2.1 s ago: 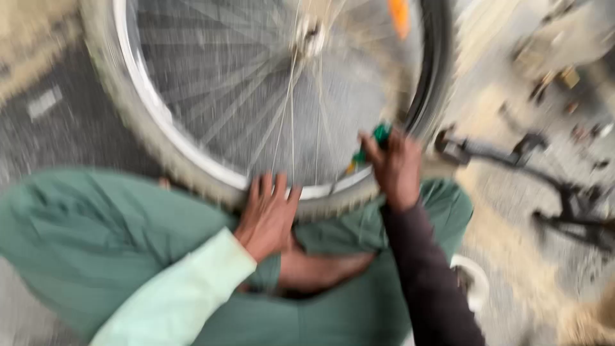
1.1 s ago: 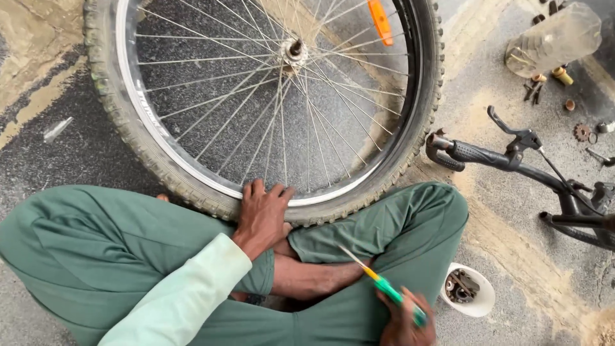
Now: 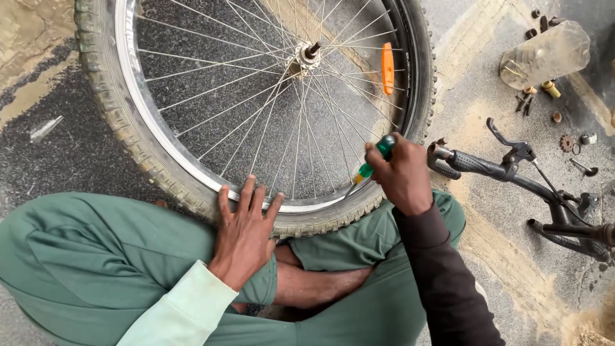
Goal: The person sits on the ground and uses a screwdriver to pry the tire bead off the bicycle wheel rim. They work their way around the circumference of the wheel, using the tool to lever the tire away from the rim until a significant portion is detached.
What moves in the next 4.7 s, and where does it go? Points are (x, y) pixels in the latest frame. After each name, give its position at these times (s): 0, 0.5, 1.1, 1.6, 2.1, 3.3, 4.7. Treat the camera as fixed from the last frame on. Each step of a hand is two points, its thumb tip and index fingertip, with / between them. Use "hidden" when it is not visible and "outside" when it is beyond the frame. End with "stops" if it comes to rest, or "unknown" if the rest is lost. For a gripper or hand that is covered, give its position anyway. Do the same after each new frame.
green-handled screwdriver: (368, 168) (340, 153) (353, 252) (359, 235) (373, 188) (380, 219) (304, 227)
left hand: (272, 241)/(281, 192) (277, 242)/(276, 193) (236, 224)/(242, 190) (284, 249)/(295, 209) (268, 243)/(276, 201) (276, 224)/(276, 209) (171, 206)/(192, 169)
right hand: (367, 144)/(376, 158) (331, 129)/(342, 140) (364, 270)/(377, 264) (381, 235)/(379, 231) (378, 180)/(388, 176) (401, 220)/(410, 214) (288, 245)/(276, 211)

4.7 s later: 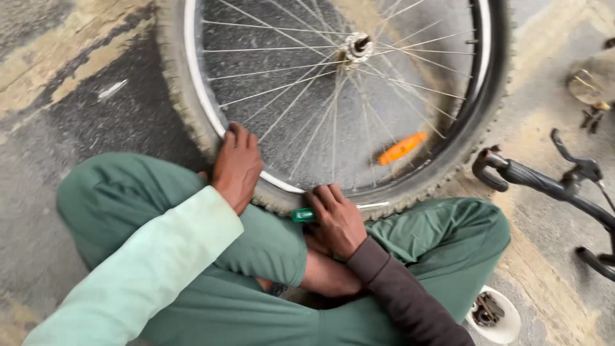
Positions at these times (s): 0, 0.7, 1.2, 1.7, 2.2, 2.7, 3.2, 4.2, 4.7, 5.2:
green-handled screwdriver: (332, 211) (321, 207) (408, 170) (341, 163) (314, 252) (323, 239) (343, 158) (315, 224) (376, 142) (418, 190)
bicycle wheel with knobby tire: (355, 49) (346, 52) (346, 43) (355, 47) (352, 44) (347, 46) (349, 47) (345, 50) (343, 52) (350, 54)
left hand: (213, 174)/(236, 144) (246, 174)/(243, 155) (282, 213)/(286, 183) (289, 223)/(294, 185) (285, 225)/(291, 187) (286, 219)/(289, 184) (287, 211)/(292, 184) (285, 207)/(291, 186) (309, 216)/(305, 193) (348, 231)/(354, 202)
right hand: (313, 227)/(308, 192) (315, 211)/(314, 198) (392, 151)/(399, 151) (344, 138)/(343, 151) (307, 274)/(312, 261) (312, 255)/(319, 240) (339, 145)/(339, 151) (302, 231)/(307, 210) (387, 128)/(373, 136) (426, 185)/(423, 179)

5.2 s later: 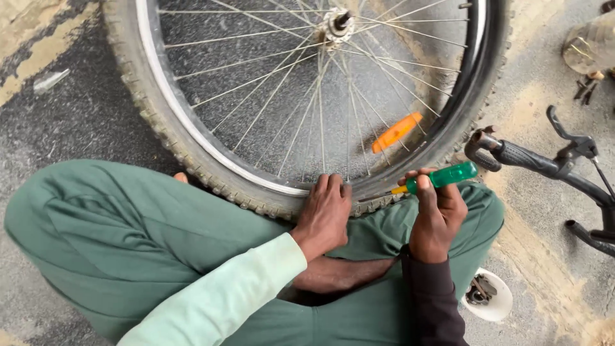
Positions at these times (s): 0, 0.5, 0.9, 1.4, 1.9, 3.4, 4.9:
green-handled screwdriver: (415, 185) (441, 213) (359, 201) (328, 151) (333, 155) (320, 176) (326, 194)
bicycle wheel with knobby tire: (336, 27) (336, 28) (340, 22) (328, 14) (331, 24) (332, 25) (333, 16)
left hand: (338, 226)/(344, 195) (338, 213)/(342, 195) (277, 212)/(286, 173) (275, 226)/(280, 182) (274, 230)/(274, 188) (279, 212)/(282, 177) (222, 205)/(234, 167)
right hand: (424, 180)/(421, 172) (453, 210)/(452, 201) (355, 198)/(355, 190) (326, 141)/(327, 143) (326, 152)/(330, 150) (307, 192)/(306, 187) (314, 214)/(311, 193)

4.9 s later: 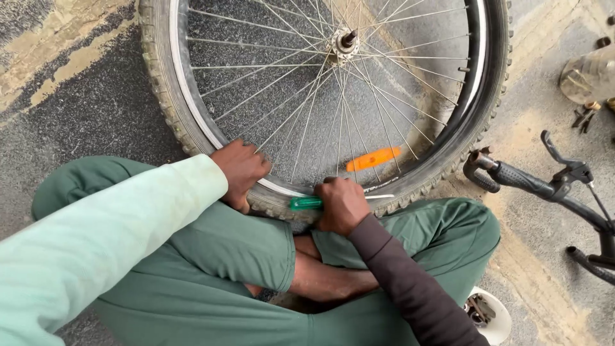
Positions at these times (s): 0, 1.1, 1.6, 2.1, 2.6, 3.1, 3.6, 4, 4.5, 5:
green-handled screwdriver: (334, 201) (333, 155) (330, 158) (323, 180) (292, 245) (294, 246) (333, 210) (358, 206) (338, 203) (374, 151)
left hand: (239, 208)/(252, 174) (234, 194)/(240, 173) (234, 195)/(238, 176) (233, 195)/(237, 179) (234, 191)/(244, 178) (274, 224)/(284, 170) (277, 208)/(281, 189) (272, 219)/(278, 191) (274, 222)/(277, 191) (271, 220)/(276, 196)
right hand: (323, 220)/(321, 200) (337, 144)/(337, 139) (337, 149)/(334, 136) (328, 187)/(330, 168) (295, 284)/(284, 269) (293, 271)/(288, 265) (338, 216)/(345, 207) (334, 220)/(331, 194) (318, 220)/(314, 197) (369, 129)/(369, 128)

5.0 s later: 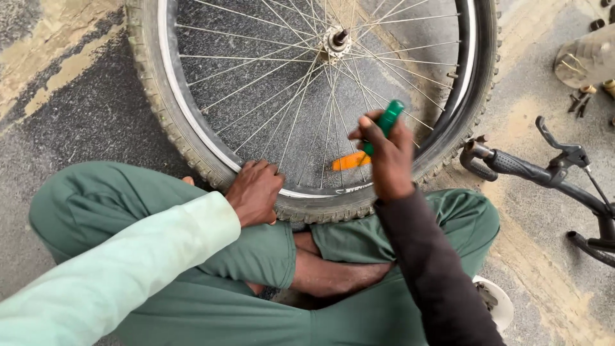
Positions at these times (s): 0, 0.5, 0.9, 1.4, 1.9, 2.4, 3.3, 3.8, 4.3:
green-handled screwdriver: (372, 142) (332, 151) (318, 155) (331, 234) (351, 211) (326, 243) (351, 147) (320, 150) (404, 153)
bicycle wheel with knobby tire: (335, 42) (342, 40) (340, 40) (339, 36) (336, 32) (336, 37) (348, 40) (338, 37) (337, 47)
left hand: (270, 215)/(275, 190) (276, 214)/(279, 187) (274, 218)/(277, 188) (275, 215)/(280, 185) (296, 227)/(305, 171) (300, 218)/(310, 180) (279, 193)/(285, 176) (271, 189)/(276, 171) (318, 217)/(331, 183)
right hand: (366, 120)/(366, 118) (323, 132)/(326, 133) (307, 147)/(311, 145) (320, 245)/(328, 243) (350, 217)/(354, 211) (314, 267)/(327, 273) (366, 117)/(369, 118) (314, 124)/(322, 128) (393, 145)/(400, 139)

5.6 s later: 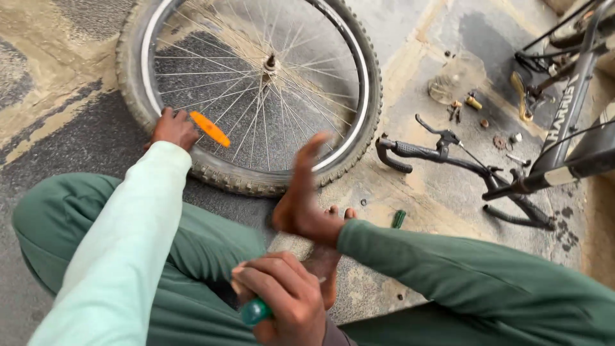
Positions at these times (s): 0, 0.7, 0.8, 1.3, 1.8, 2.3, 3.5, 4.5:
green-handled screwdriver: (274, 300) (312, 139) (309, 131) (257, 92) (229, 128) (231, 130) (243, 137) (238, 139)
bicycle wheel with knobby tire: (268, 72) (261, 58) (262, 64) (246, 56) (266, 64) (267, 71) (257, 70) (257, 79)
left hand: (166, 147)/(178, 139) (199, 158)/(198, 163) (199, 158)/(197, 163) (194, 163)/(198, 164) (169, 124)/(129, 111) (170, 144)/(153, 132) (162, 151)/(130, 131) (204, 177)/(192, 175)
right hand: (239, 284)/(240, 270) (302, 120)/(300, 118) (302, 108)/(299, 105) (270, 65)/(266, 89) (245, 111)/(238, 126) (239, 112)/(237, 130) (254, 119)/(251, 130) (247, 122)/(241, 133)

